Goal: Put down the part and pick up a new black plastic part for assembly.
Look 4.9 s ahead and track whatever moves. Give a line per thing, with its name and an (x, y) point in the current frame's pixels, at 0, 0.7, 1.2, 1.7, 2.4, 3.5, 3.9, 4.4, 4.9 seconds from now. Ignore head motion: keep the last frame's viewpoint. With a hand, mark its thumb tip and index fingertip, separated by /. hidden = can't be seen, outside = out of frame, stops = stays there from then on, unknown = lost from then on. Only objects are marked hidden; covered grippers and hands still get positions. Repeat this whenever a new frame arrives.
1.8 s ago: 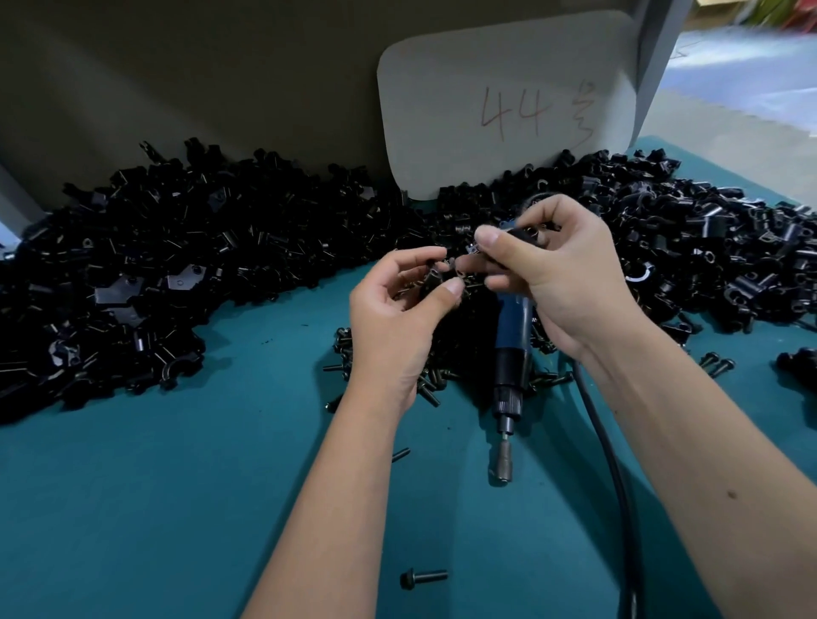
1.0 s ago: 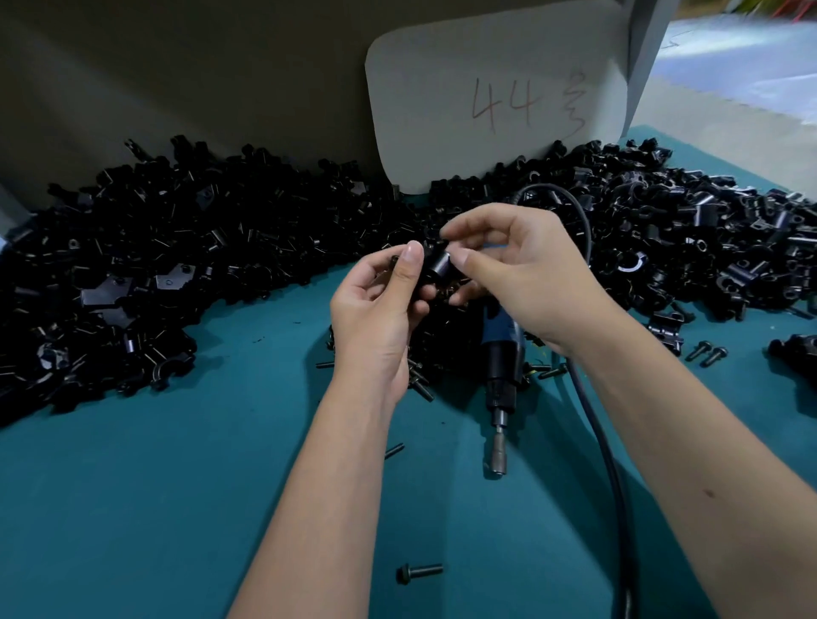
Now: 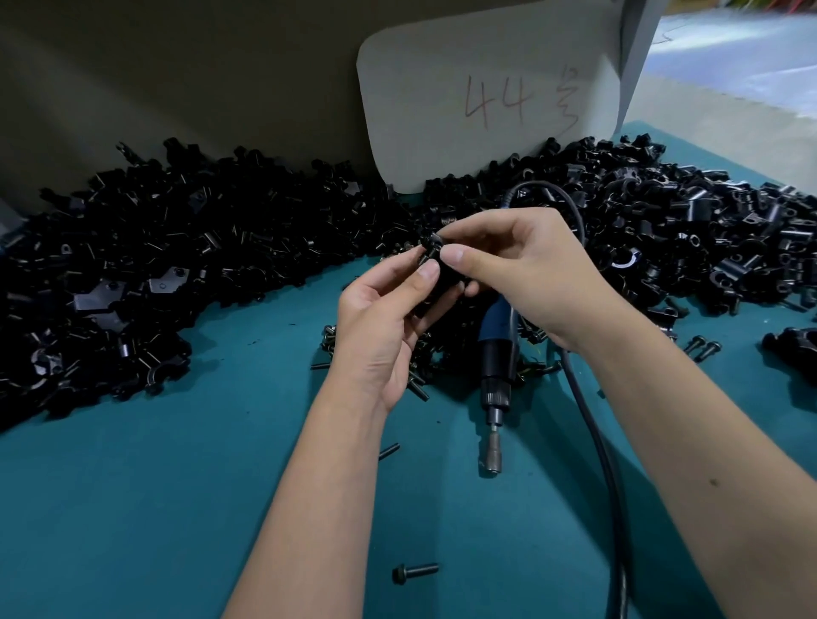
black plastic clamp body: (425, 278) (410, 297) (351, 290) (340, 289) (400, 296) (412, 277) (414, 276) (412, 302) (411, 311)
black plastic clamp cap: (440, 255) (427, 263) (361, 255) (350, 254) (412, 259) (419, 260) (422, 257) (420, 262) (417, 267)
metal flange screw: (386, 452) (386, 452) (386, 452) (376, 459) (459, 258) (434, 248) (445, 256) (431, 253) (430, 259)
left hand: (433, 270)/(434, 252) (419, 265)/(421, 257) (349, 250)/(357, 263) (341, 248)/(350, 264) (397, 262)/(410, 261) (438, 279)/(429, 261) (435, 285)/(422, 258) (426, 268)/(432, 259) (429, 274)/(433, 265)
right hand: (446, 250)/(438, 239) (436, 242)/(421, 248) (405, 388)/(407, 375) (381, 468)/(364, 447) (452, 241)/(440, 233) (444, 255)/(444, 250) (458, 250)/(446, 253) (451, 257)/(438, 258) (436, 255)/(460, 272)

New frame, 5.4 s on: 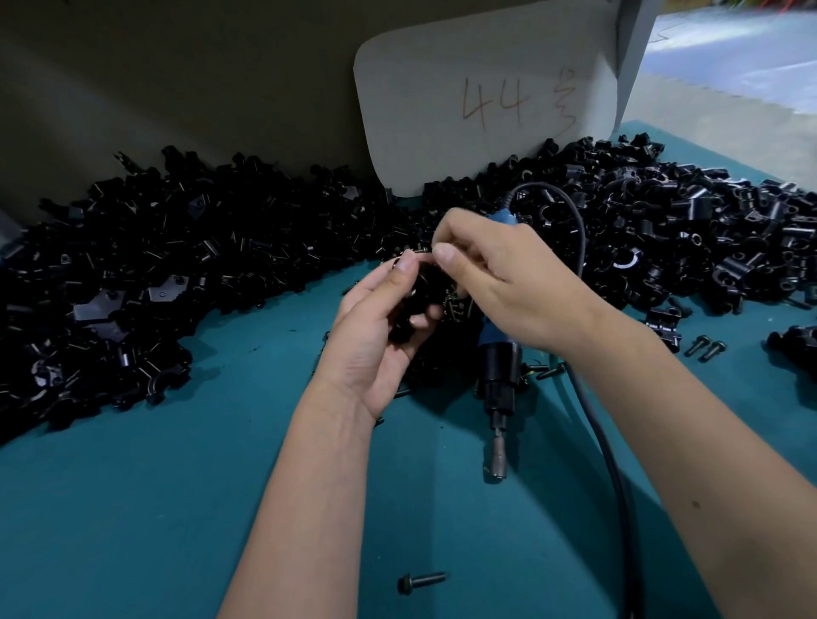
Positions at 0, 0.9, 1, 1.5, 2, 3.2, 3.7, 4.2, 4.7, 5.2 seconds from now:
black plastic clamp body: (402, 322) (415, 310) (419, 307) (440, 290) (438, 293) (433, 299) (440, 301) (437, 302) (442, 307) (431, 309)
black plastic clamp cap: (426, 279) (434, 269) (437, 265) (440, 263) (433, 261) (445, 272) (449, 277) (446, 283) (451, 278) (443, 277)
metal flange screw: hidden hidden (450, 226) (458, 251) (439, 248) (438, 252) (438, 264) stops
left hand: (420, 259)/(441, 257) (419, 262)/(441, 263) (421, 264)/(441, 263) (438, 276)/(440, 259) (438, 273)/(431, 258) (438, 280)/(439, 270) (443, 283)/(443, 268) (434, 278)/(446, 271) (447, 284)/(446, 273) (437, 284)/(438, 274)
right hand: (438, 245)/(447, 272) (437, 240)/(473, 276) (454, 217)/(484, 267) (459, 244)/(459, 236) (441, 249)/(451, 242) (439, 252)/(442, 249) (436, 241)/(461, 260) (438, 243)/(452, 271) (434, 234)/(468, 287) (439, 238)/(463, 279)

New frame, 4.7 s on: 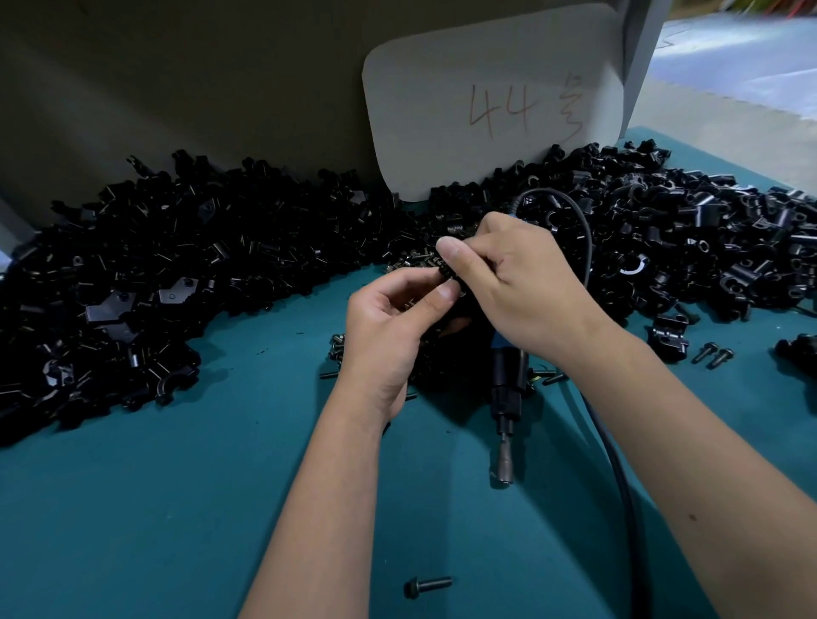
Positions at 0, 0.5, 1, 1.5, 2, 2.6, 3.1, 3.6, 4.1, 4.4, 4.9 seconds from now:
black plastic clamp body: (449, 311) (439, 314) (441, 307) (419, 286) (410, 286) (410, 281) (411, 280) (421, 286) (405, 316) (412, 318) (413, 319)
black plastic clamp cap: (458, 283) (450, 282) (451, 274) (432, 270) (422, 269) (421, 259) (424, 260) (428, 268) (418, 287) (426, 291) (427, 291)
metal flange screw: hidden hidden hidden (417, 258) (406, 260) (397, 249) (396, 249) (411, 255) hidden hidden hidden
left hand: (455, 289)/(453, 278) (445, 289)/(445, 278) (444, 286)/(443, 274) (444, 295)/(425, 267) (445, 297)/(426, 270) (438, 287)/(430, 276) (440, 282)/(429, 275) (452, 283)/(428, 259) (412, 265)/(423, 264) (419, 273)/(419, 275) (420, 260)/(419, 271)
right hand: (442, 239)/(476, 292) (447, 243)/(470, 284) (455, 218)/(481, 276) (446, 249)/(457, 278) (452, 257)/(436, 263) (439, 246)/(419, 238) (435, 229)/(414, 238) (428, 242)/(447, 252) (426, 251)/(401, 251) (416, 257)/(422, 274) (420, 257)/(423, 271)

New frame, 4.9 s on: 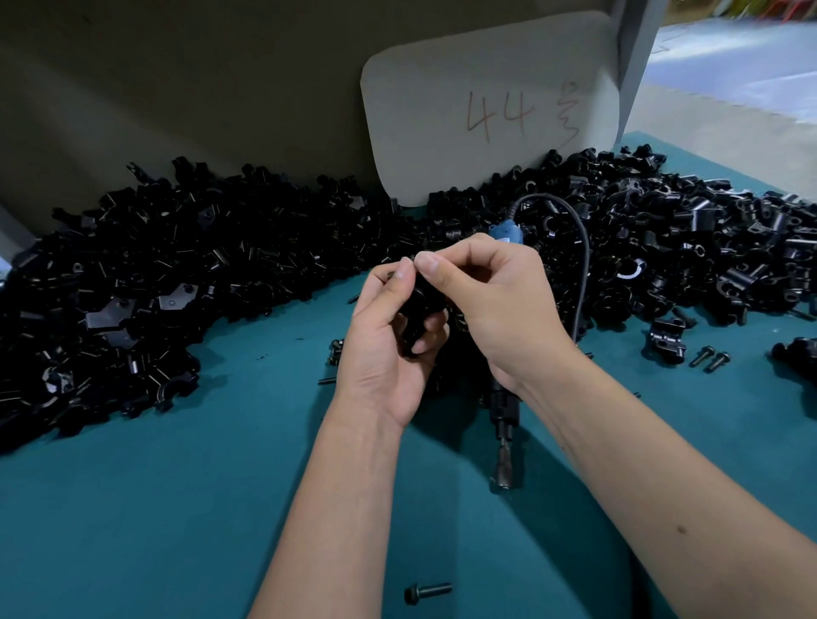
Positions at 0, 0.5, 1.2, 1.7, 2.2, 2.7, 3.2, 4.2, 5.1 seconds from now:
black plastic clamp body: (412, 324) (403, 329) (414, 289) (412, 286) (410, 287) (405, 292) (411, 319) (424, 297) (422, 290)
black plastic clamp cap: (426, 296) (410, 283) (416, 250) (423, 265) (423, 267) (416, 272) (419, 278) (434, 278) (433, 273)
metal flange screw: hidden (410, 269) (399, 239) (409, 253) (410, 257) (399, 273) (402, 273) (408, 275) (413, 259)
metal flange screw: hidden hidden (442, 252) (444, 260) (446, 268) (439, 275) hidden hidden (453, 245)
left hand: (419, 266)/(418, 276) (402, 276)/(398, 277) (405, 251)/(418, 271) (443, 284)/(431, 280) (453, 288)/(440, 289) (432, 297)/(421, 305) (440, 283)/(438, 289) (451, 300)/(465, 291) (450, 284)/(467, 285)
right hand: (419, 263)/(422, 277) (392, 300)/(415, 296) (416, 260)/(449, 294) (441, 246)/(458, 281) (447, 253)/(463, 281) (447, 275)/(443, 289) (438, 262)/(463, 285) (452, 256)/(491, 286) (442, 252)/(475, 264)

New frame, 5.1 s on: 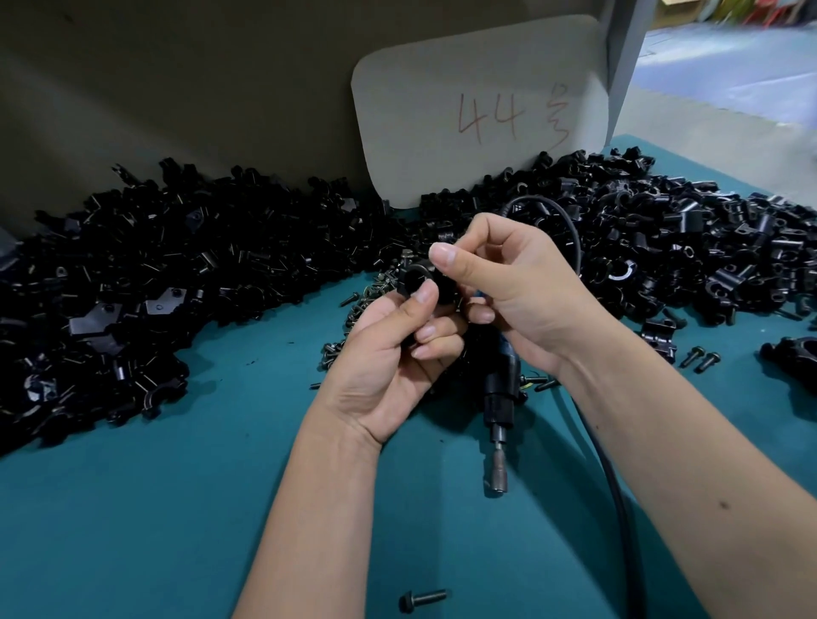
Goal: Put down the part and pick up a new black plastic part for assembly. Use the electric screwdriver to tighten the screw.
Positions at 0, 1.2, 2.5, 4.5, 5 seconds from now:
black plastic clamp body: (415, 294) (407, 323) (416, 309) (429, 314) (392, 312)
black plastic clamp cap: (425, 276) (425, 289) (419, 287) (437, 306) (394, 299)
metal flange screw: (446, 248) (438, 271) hidden (449, 302) (440, 307)
blue electric screwdriver: (500, 352) (500, 352) (500, 352) (657, 211) (647, 207)
left hand: (442, 287)/(460, 288) (439, 299)/(454, 291) (406, 253)/(431, 276) (461, 302)/(430, 313) (419, 286)/(411, 313)
right hand: (434, 255)/(467, 266) (437, 256)/(420, 266) (418, 249)/(440, 283) outside unknown

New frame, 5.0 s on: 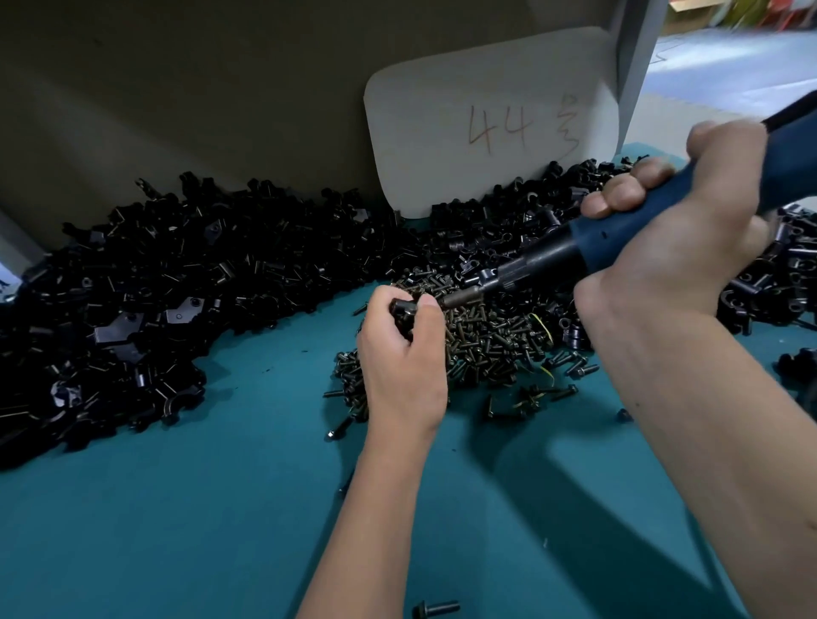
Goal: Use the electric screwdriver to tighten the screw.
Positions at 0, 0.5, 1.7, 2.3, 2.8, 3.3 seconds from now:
black plastic clamp body: (405, 322) (429, 332) hidden hidden hidden hidden
black plastic clamp cap: (407, 309) (434, 322) hidden hidden hidden hidden
blue electric screwdriver: (658, 219) (639, 215) hidden hidden hidden hidden
left hand: (431, 297)/(424, 323) (459, 316)/(443, 339) unknown

